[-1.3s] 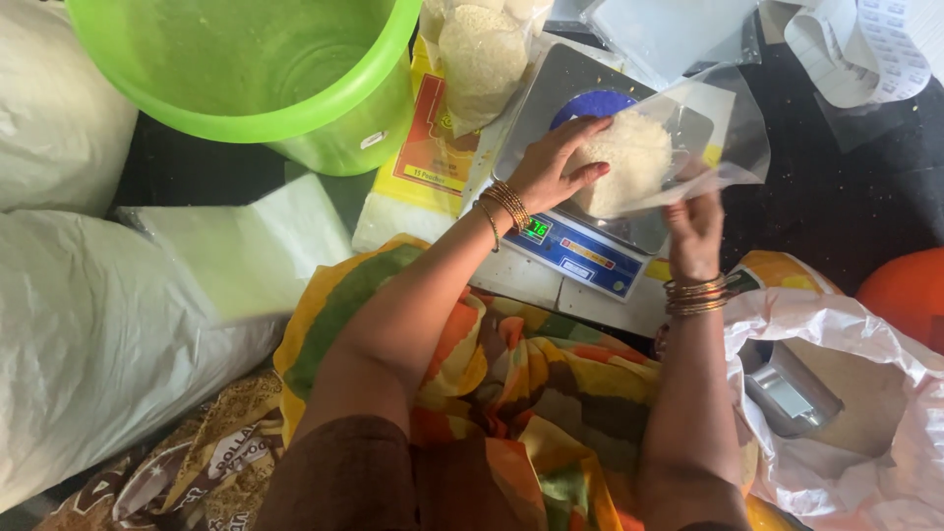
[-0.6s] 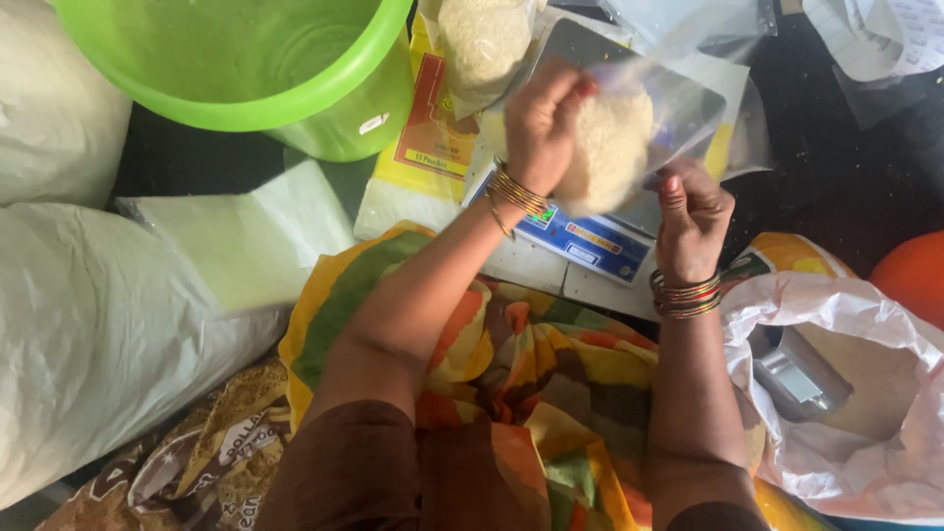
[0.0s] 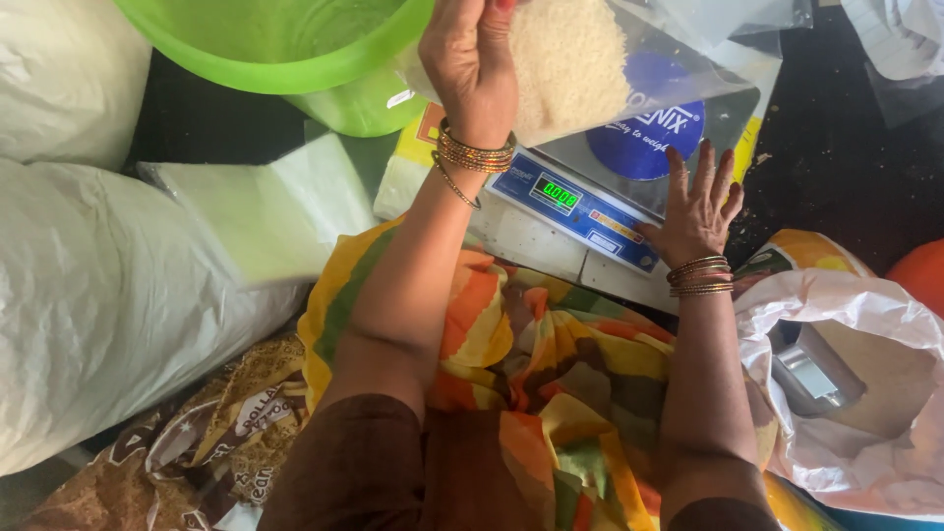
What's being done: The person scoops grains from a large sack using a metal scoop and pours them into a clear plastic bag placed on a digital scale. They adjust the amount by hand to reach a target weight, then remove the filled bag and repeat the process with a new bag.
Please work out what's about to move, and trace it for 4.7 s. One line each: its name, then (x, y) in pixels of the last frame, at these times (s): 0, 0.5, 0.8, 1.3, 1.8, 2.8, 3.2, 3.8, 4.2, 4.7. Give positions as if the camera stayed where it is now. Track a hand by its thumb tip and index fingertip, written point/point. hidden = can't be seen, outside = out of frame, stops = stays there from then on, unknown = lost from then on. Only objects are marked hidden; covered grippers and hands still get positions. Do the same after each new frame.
clear plastic bag of grains: (563, 66) (577, 76) (577, 77) (575, 79) (578, 85) (596, 93) (667, 137) (620, 106) (611, 100) (612, 103)
left hand: outside outside outside outside (536, 2)/outside (574, 15)/(572, 4) (651, 55)/(646, 64) (607, 26)/(593, 38) (596, 20)/(593, 20) (602, 21)/(590, 33)
right hand: (634, 233)/(675, 148) (615, 236)/(654, 149) (603, 231)/(643, 147) (599, 229)/(644, 150) (600, 226)/(633, 147) (612, 207)/(670, 139) (608, 224)/(674, 169) (609, 231)/(658, 157) (599, 222)/(643, 153) (604, 218)/(651, 156)

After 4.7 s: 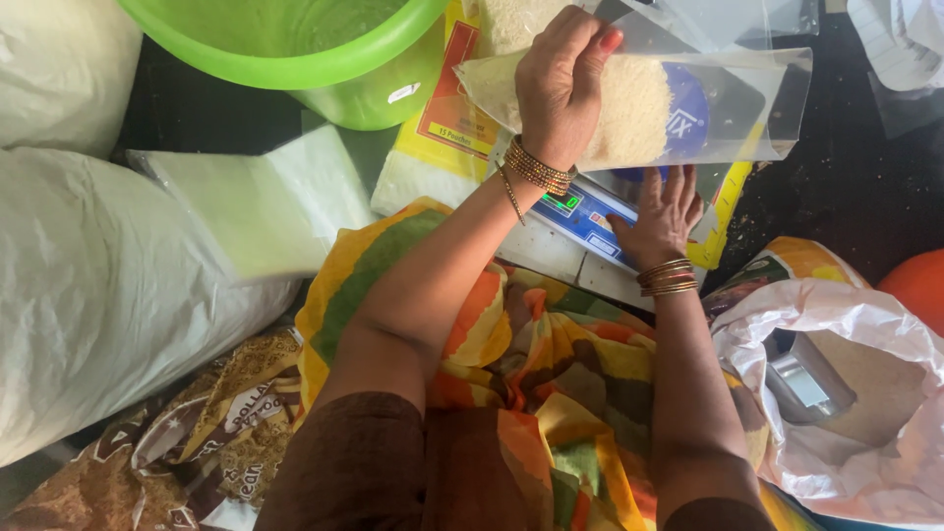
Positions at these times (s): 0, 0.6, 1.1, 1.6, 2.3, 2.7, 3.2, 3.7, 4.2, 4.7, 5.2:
clear plastic bag of grains: (622, 111) (684, 169) (668, 159) (627, 117) (628, 122) (627, 125) (664, 169) (674, 172) (684, 166) (682, 154) (673, 156)
left hand: (615, 27)/(603, 39) (676, 93)/(675, 109) (649, 76)/(656, 86) (600, 35)/(602, 47) (605, 40)/(607, 53) (607, 47)/(608, 53) (654, 86)/(662, 94) (656, 88)/(665, 103) (637, 80)/(650, 93) (640, 91)/(646, 99) (612, 78)/(639, 77)
right hand: (606, 224)/(655, 162) (617, 189)/(622, 148) (622, 224)/(670, 158) (606, 237)/(662, 161) (602, 232)/(655, 164) (618, 210)/(681, 154) (598, 229)/(614, 191) (688, 181)/(648, 157) (727, 166)/(674, 143) (655, 205)/(711, 159) (742, 173)/(744, 144)

